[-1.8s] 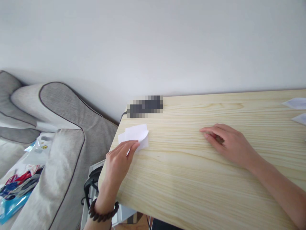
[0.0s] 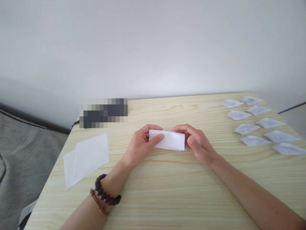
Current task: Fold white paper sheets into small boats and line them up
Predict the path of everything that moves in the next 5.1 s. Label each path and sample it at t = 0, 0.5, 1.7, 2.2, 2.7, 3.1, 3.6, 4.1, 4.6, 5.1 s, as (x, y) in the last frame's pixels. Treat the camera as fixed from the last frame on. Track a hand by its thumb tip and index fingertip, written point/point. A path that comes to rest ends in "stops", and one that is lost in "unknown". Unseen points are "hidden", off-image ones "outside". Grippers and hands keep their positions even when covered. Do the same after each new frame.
white paper sheet: (167, 141) (169, 141) (168, 141) (168, 142) (168, 142) (168, 142) (168, 142) (170, 144) (171, 147) (164, 139)
left hand: (166, 136)/(162, 131) (166, 135)/(163, 134) (165, 132)/(163, 135) (165, 132)/(164, 135) (165, 133)/(164, 135) (165, 132)/(164, 136) (164, 132)/(164, 137) (168, 135)/(167, 138) (168, 138)/(168, 140) (158, 130)/(158, 133)
right hand: (182, 138)/(172, 132) (175, 137)/(173, 135) (175, 137)/(174, 137) (174, 137)/(173, 137) (174, 137)/(173, 137) (174, 137)/(174, 137) (175, 137)/(174, 138) (174, 138)/(173, 139) (175, 142)/(176, 144) (179, 133)/(177, 131)

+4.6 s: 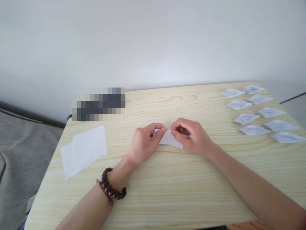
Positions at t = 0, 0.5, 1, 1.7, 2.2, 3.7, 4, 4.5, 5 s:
white paper sheet: (168, 139) (162, 131) (169, 138) (169, 139) (165, 132) stops
left hand: (166, 129)/(166, 131) (155, 122)/(156, 125) (162, 133)/(167, 133) (161, 132)/(161, 138) (157, 126)/(158, 133) (161, 132)/(163, 123) (163, 131)/(163, 124) stops
right hand: (172, 133)/(173, 136) (177, 124)/(175, 122) (174, 133)/(175, 137) (178, 132)/(180, 137) (173, 128)/(175, 127) (172, 131)/(165, 131) (171, 131)/(167, 132) (179, 131)/(173, 133) (177, 128)/(171, 130)

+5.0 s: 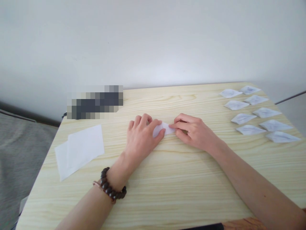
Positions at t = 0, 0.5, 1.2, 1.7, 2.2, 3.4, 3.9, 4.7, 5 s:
white paper sheet: (163, 129) (163, 130) (160, 137) (164, 146) (166, 141) (166, 134) (165, 122) stops
left hand: (162, 129)/(160, 123) (162, 130)/(163, 123) (162, 127)/(161, 131) (163, 135)/(164, 138) (159, 131)/(162, 135) (158, 130)/(168, 131) (160, 128)/(164, 126) (161, 129)/(163, 126) (160, 134)/(166, 128)
right hand: (175, 128)/(169, 129) (174, 127)/(168, 123) (169, 131)/(170, 136) (170, 134)/(172, 138) (174, 130)/(176, 135) (175, 123)/(183, 130) (171, 136)/(169, 125) (174, 126)/(172, 128) (174, 123)/(174, 126)

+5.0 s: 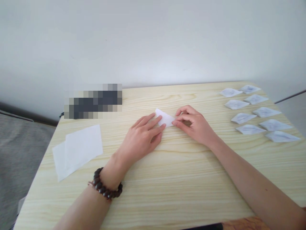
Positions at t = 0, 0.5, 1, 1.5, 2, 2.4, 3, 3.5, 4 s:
right hand: (174, 123)/(174, 125) (175, 119)/(175, 122) (173, 119)/(176, 120) (172, 122)/(173, 120) (172, 126)/(174, 128) (174, 126)/(171, 128) (172, 120)/(176, 121) (172, 119)/(176, 120) (175, 122)/(178, 117)

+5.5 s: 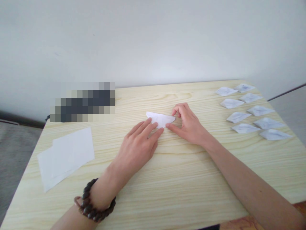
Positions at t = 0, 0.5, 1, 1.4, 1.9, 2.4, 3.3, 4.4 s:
white paper sheet: (160, 119) (160, 120) (160, 122) (159, 124) (160, 128) (161, 132) (162, 130) (163, 134)
left hand: (156, 137)/(163, 131) (156, 138)/(163, 131) (157, 137)/(164, 130) (154, 130)/(153, 120) (155, 132)/(156, 121) (154, 130)/(155, 129) (151, 134)/(158, 129) (156, 133)/(159, 127)
right hand: (171, 123)/(173, 116) (171, 122)/(172, 115) (166, 125)/(165, 114) (165, 126)/(162, 117) (163, 132)/(164, 123) (165, 131)/(162, 128) (175, 128)/(171, 132) (170, 130)/(169, 130)

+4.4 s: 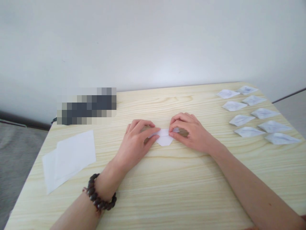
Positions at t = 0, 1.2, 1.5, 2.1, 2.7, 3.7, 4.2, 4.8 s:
white paper sheet: (164, 137) (165, 135) (167, 139) (166, 137) (165, 137) (166, 142) (166, 144) (164, 139)
left hand: (156, 136)/(160, 130) (160, 138)/(162, 134) (159, 139)/(163, 138) (157, 138)/(160, 137) (159, 137)/(159, 133) (157, 141)/(163, 140) (158, 145)/(165, 141) (158, 137)/(160, 136)
right hand: (171, 133)/(170, 133) (176, 132)/(174, 134) (179, 135)/(174, 136) (176, 135)/(172, 136) (174, 136)/(173, 135) (171, 140)/(172, 142) (171, 142)/(173, 143) (172, 137)/(175, 140)

